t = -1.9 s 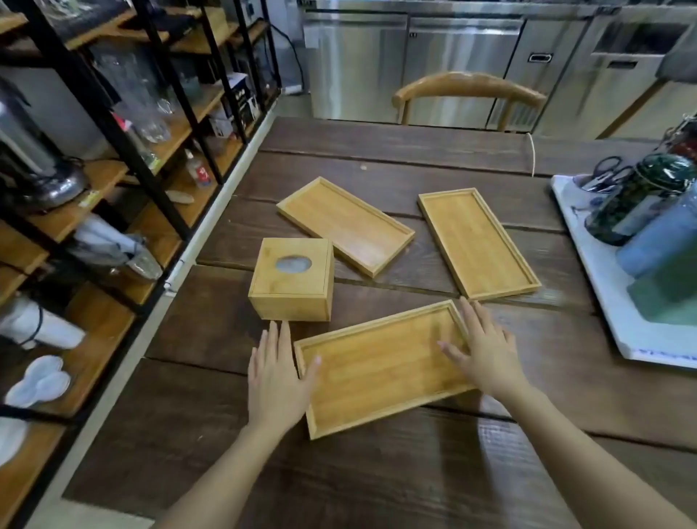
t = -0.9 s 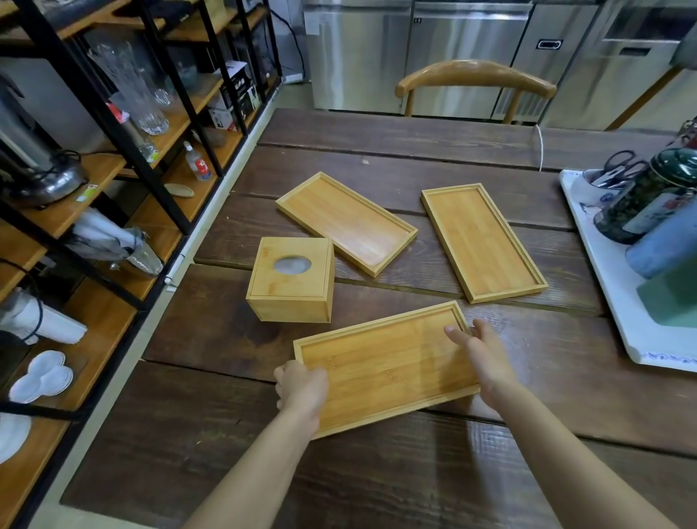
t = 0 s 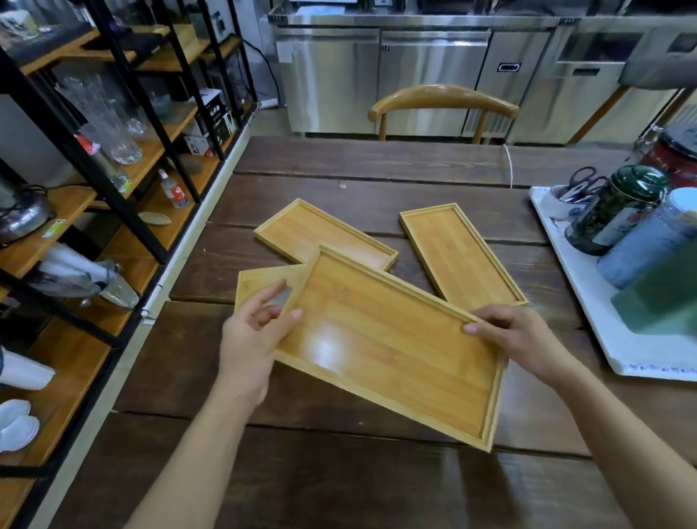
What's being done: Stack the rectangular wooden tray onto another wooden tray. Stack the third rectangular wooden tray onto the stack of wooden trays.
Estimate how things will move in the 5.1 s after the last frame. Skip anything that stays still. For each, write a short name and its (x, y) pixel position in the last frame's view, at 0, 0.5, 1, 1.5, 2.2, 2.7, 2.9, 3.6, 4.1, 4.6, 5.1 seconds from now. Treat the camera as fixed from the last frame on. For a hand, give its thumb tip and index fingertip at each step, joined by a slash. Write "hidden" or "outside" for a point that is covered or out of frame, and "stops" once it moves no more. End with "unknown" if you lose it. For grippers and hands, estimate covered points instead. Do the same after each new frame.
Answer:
rectangular wooden tray: (390, 344) (441, 265) (465, 246) (457, 252) (462, 250) (503, 257) (517, 259) stops
rectangular wooden tray: (460, 257) (460, 257) (460, 257) (460, 257) (460, 256) (500, 262) (513, 265) stops
rectangular wooden tray: (323, 238) (323, 238) (323, 238) (323, 238) (323, 238) (323, 238) (323, 238) (329, 243) (364, 243) (508, 232) (523, 260)
left hand: (298, 305)/(290, 277) (439, 277)/(411, 250) (448, 260)/(422, 244) (437, 274)/(416, 254) (448, 278)/(424, 255) (485, 286)/(463, 256) (497, 283)/(475, 259) (360, 267)/(315, 263) (356, 265)/(354, 269) (487, 258)/(457, 242) (502, 282)/(472, 264)
right hand: (462, 327)/(455, 321) (508, 279)/(494, 287) (522, 266)/(517, 276) (509, 269)/(507, 278) (500, 266)/(492, 259) (538, 280)/(533, 272) (551, 285)/(548, 279) (373, 250)/(383, 236) (406, 233)/(407, 244) (559, 244)/(556, 264) (568, 282)/(568, 298)

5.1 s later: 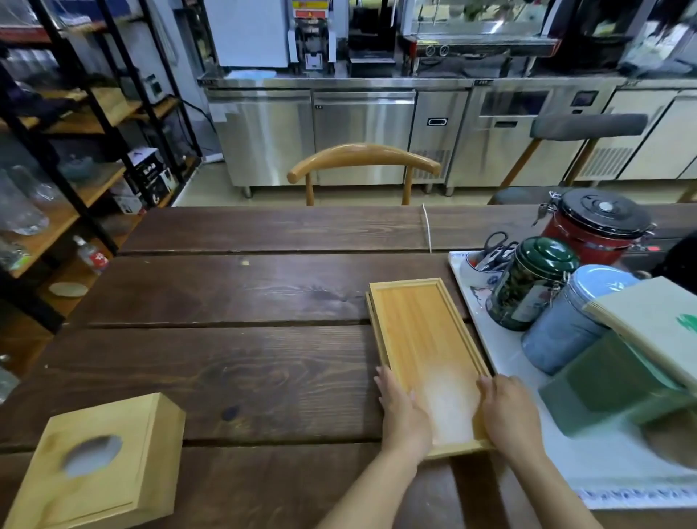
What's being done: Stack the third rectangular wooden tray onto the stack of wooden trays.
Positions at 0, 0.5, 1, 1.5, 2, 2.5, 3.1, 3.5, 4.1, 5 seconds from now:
rectangular wooden tray: (431, 363) (433, 360) (432, 362) (432, 359) (434, 362) (440, 364) (453, 365) stops
rectangular wooden tray: (429, 369) (430, 365) (429, 367) (429, 363) (432, 367) (438, 369) (451, 370) stops
rectangular wooden tray: (431, 357) (435, 356) (434, 358) (434, 355) (436, 358) (444, 360) (457, 361) stops
left hand: (409, 388)/(378, 362) (405, 340)/(388, 328) (402, 323)/(376, 310) (384, 304)/(365, 288) (388, 313)/(370, 291) (399, 324)/(385, 301) (417, 331)/(400, 305) (422, 340)/(400, 320) (443, 368)/(405, 344) (461, 453)/(409, 379)
right hand: (487, 378)/(490, 396) (453, 334)/(451, 332) (443, 319)/(436, 314) (444, 313)/(436, 294) (445, 319)/(436, 297) (456, 320)/(445, 306) (477, 325)/(469, 315) (488, 334)/(484, 309) (489, 359)/(487, 331) (507, 402)/(502, 370)

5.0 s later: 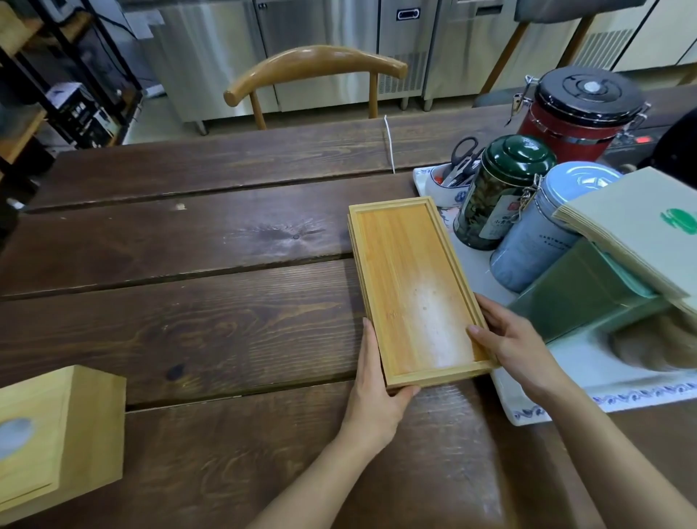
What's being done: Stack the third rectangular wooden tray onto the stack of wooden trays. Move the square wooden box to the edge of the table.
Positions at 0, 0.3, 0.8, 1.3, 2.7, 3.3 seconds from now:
square wooden tissue box: (41, 442) (41, 442) (41, 442) (41, 442) outside outside
left hand: (421, 384)/(363, 316) (422, 382)/(363, 313) (246, 378)/(218, 313) outside outside outside
right hand: (469, 328)/(463, 295) (460, 324)/(457, 293) (347, 314)/(369, 268) (38, 436)/(71, 364) outside outside

